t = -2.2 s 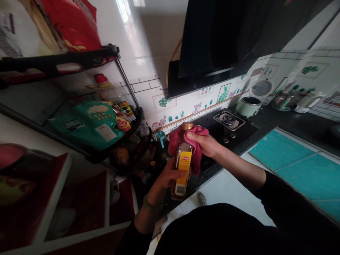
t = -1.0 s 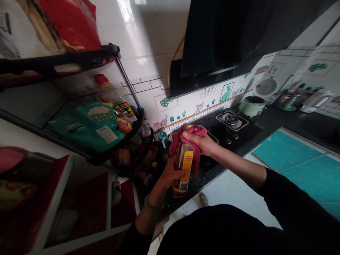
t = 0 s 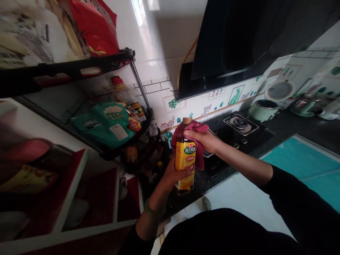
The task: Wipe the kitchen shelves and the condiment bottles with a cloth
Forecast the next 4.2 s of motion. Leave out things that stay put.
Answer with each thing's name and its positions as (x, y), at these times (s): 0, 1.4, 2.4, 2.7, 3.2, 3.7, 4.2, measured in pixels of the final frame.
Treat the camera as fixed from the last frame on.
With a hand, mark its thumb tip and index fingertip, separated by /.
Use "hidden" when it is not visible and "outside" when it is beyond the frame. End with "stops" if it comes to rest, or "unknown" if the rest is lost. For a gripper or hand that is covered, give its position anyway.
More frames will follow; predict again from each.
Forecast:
clear condiment bottle with yellow label: (185, 158) (185, 158) (170, 153) (173, 157) (199, 150) (216, 161) (215, 161)
pink cloth: (199, 142) hidden (199, 154) (186, 157) (180, 157) (187, 165) hidden
left hand: (193, 172)/(190, 156) (193, 172)/(188, 158) (170, 165)/(185, 157) (176, 175)/(185, 159) (205, 167)/(195, 149) (183, 147)/(181, 146) unknown

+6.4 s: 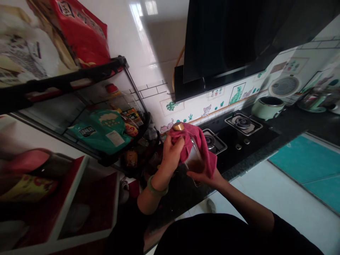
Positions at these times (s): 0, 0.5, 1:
pink cloth: (194, 141) (182, 147) (184, 147)
left hand: (183, 136)/(180, 131) (184, 146)/(180, 139) (186, 153)/(181, 137)
right hand: (188, 175)/(189, 152) (189, 184)/(188, 166) (191, 183)/(189, 163)

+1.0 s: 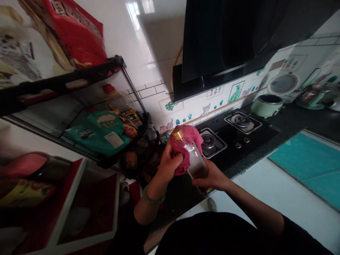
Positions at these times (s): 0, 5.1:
clear condiment bottle with yellow label: (195, 161) (211, 158)
right hand: (192, 183)/(189, 163) (210, 185)/(201, 169)

